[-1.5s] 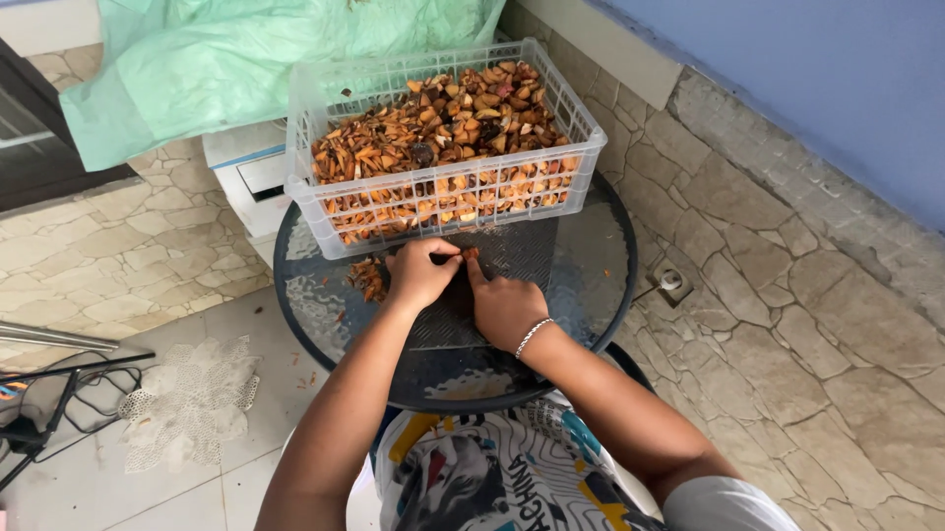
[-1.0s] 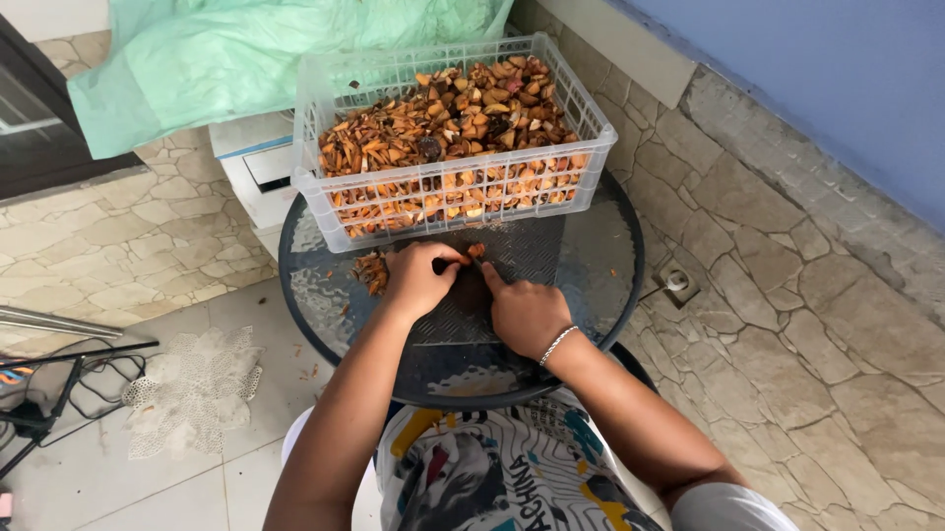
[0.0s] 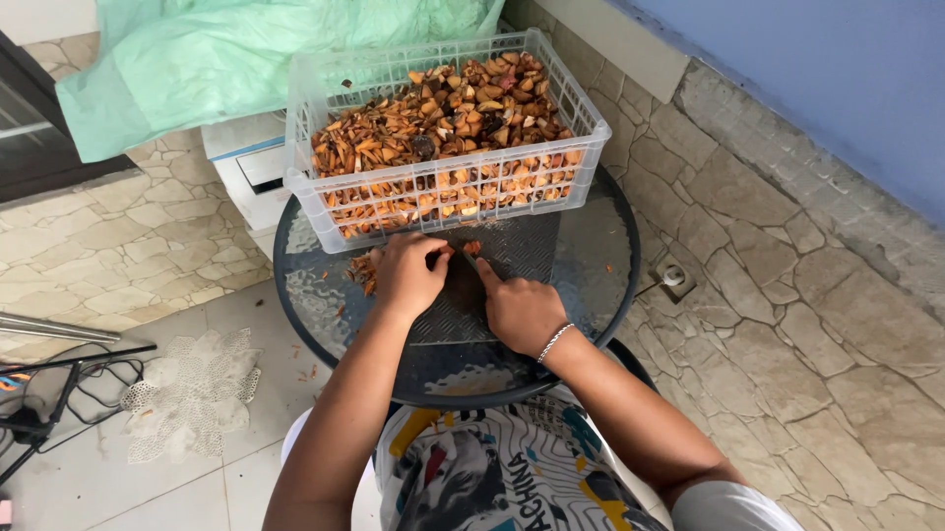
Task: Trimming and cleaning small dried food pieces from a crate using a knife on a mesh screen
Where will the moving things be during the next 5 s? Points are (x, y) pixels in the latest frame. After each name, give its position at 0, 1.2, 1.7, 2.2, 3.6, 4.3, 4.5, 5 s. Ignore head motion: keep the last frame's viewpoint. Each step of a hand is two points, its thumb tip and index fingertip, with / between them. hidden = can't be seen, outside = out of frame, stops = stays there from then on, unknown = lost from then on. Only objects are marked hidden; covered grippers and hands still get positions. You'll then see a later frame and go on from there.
small knife with light blue handle: (472, 263) (457, 258) (454, 257) (454, 257) (450, 254) (450, 256) (450, 252) (474, 236)
right hand: (492, 299)/(484, 257) (479, 298)/(465, 252) (474, 293)/(460, 248) (472, 291)/(458, 247) (470, 289)/(455, 243) (471, 293)/(457, 248) (473, 288)/(456, 245) (482, 255)/(479, 219)

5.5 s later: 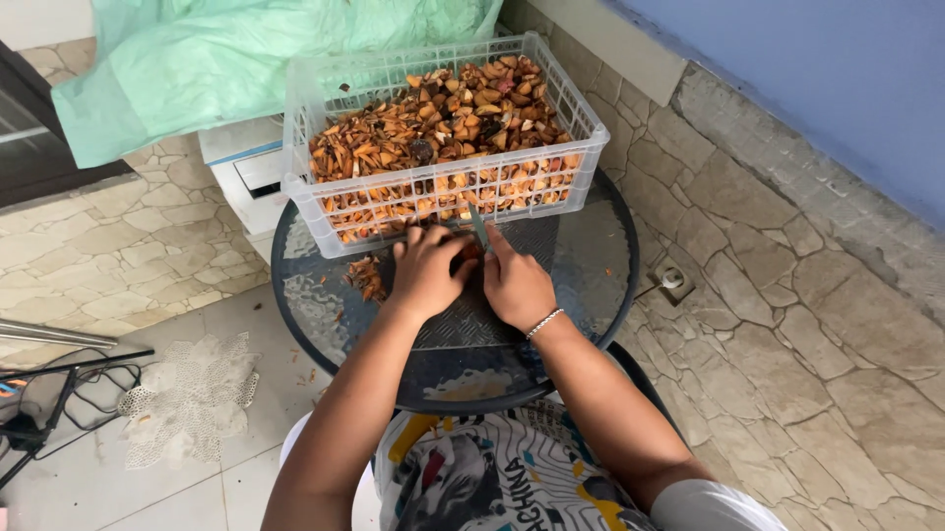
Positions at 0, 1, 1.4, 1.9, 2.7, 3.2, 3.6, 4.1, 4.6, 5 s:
small knife with light blue handle: (483, 236) (480, 234) (478, 238) (473, 246) (464, 263) stops
small reddish-brown dried food piece: (471, 252) (463, 256) (449, 262) stops
left hand: (470, 266)/(469, 240) (447, 269)/(466, 253) (447, 268)/(455, 257) (439, 280)/(442, 261) (446, 269)/(448, 261) (454, 273)/(450, 265) (445, 272)/(446, 266) (439, 269)/(441, 264) (449, 273)/(444, 258) (446, 272)/(441, 258)
right hand: (489, 258)/(489, 221) (489, 256)/(485, 220) (485, 257)/(481, 219) (485, 271)/(477, 237) (484, 288)/(470, 261) (481, 287)/(469, 260) stops

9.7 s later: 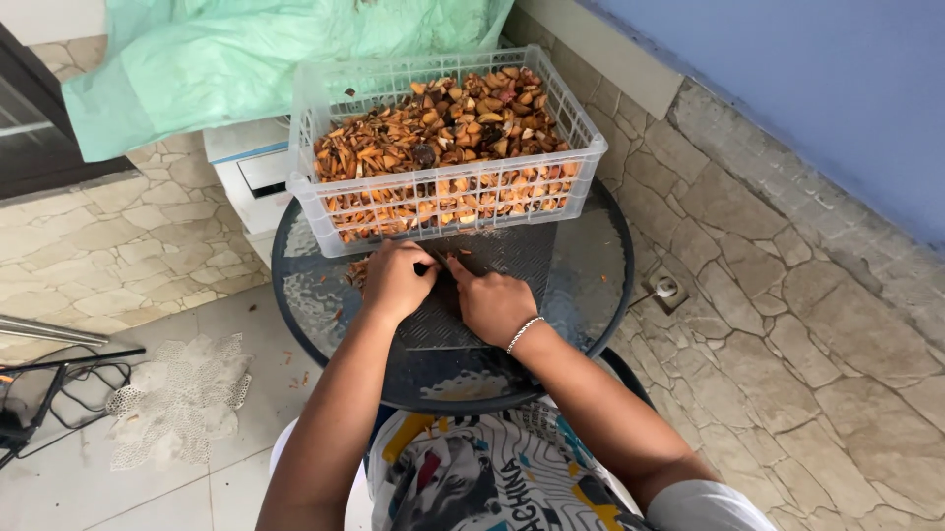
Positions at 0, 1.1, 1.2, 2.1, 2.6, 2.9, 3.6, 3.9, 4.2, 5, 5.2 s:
small knife with light blue handle: (446, 263) (448, 262) (456, 261) (457, 265) (459, 260) (461, 265) (449, 278) (463, 252) (464, 247) (465, 243) (475, 244)
orange and dark dried food wedge: hidden hidden hidden hidden hidden (430, 147) (367, 129) (405, 210) (426, 243) (443, 260) (449, 258)
left hand: (434, 269)/(433, 265) (434, 269)/(432, 268) (432, 262)/(431, 259) (437, 164)/(437, 161) (419, 168)/(429, 163) (410, 162)/(432, 155) (353, 129)/(366, 112) (388, 208)/(397, 194) (415, 238)/(424, 229) (442, 270)/(443, 255) (447, 267)/(444, 250)
right hand: (463, 288)/(450, 253) (468, 285)/(453, 253) (473, 281)/(463, 253) (463, 278)/(452, 257) (464, 275)/(450, 250) (466, 278)/(454, 256) (459, 289)/(454, 272) (468, 261)/(469, 248) (473, 260)/(474, 251) (474, 251)/(479, 246) (466, 267)/(478, 257)

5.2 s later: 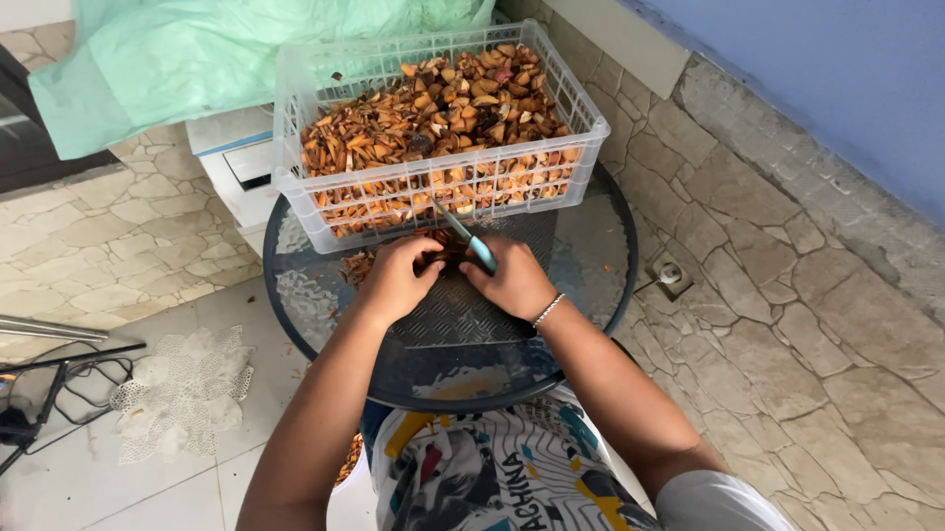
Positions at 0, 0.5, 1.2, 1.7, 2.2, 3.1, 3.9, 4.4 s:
small knife with light blue handle: (472, 242) (467, 245) (473, 236) (512, 212) (475, 242) (450, 267) stops
left hand: (444, 266)/(440, 248) (451, 271)/(454, 253) (456, 271)/(452, 252) (453, 272)/(448, 240) (448, 280)/(441, 258) (436, 272)/(425, 260) stops
right hand: (464, 267)/(476, 255) (469, 265)/(470, 256) (471, 261)/(472, 252) (518, 230)/(523, 226) (479, 260)/(475, 228) (467, 294)/(456, 252) stops

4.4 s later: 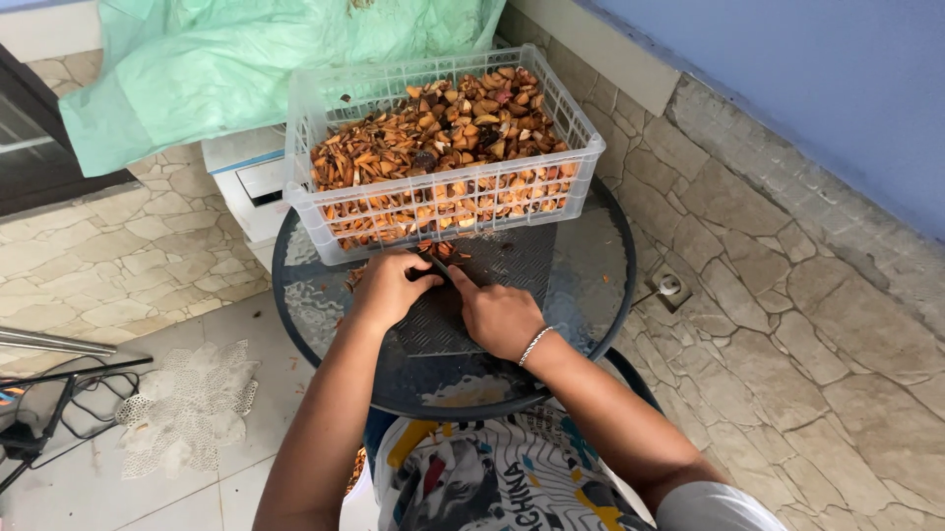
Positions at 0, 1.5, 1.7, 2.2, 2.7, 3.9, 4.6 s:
small knife with light blue handle: (447, 273) (453, 280) (463, 290) (454, 275) (465, 284) stops
right hand: (467, 304)/(455, 264) (475, 322)/(464, 276) (486, 331)/(474, 286) (476, 314)/(465, 273) (471, 308)/(484, 297) (474, 312)/(478, 301) (466, 304)/(479, 293)

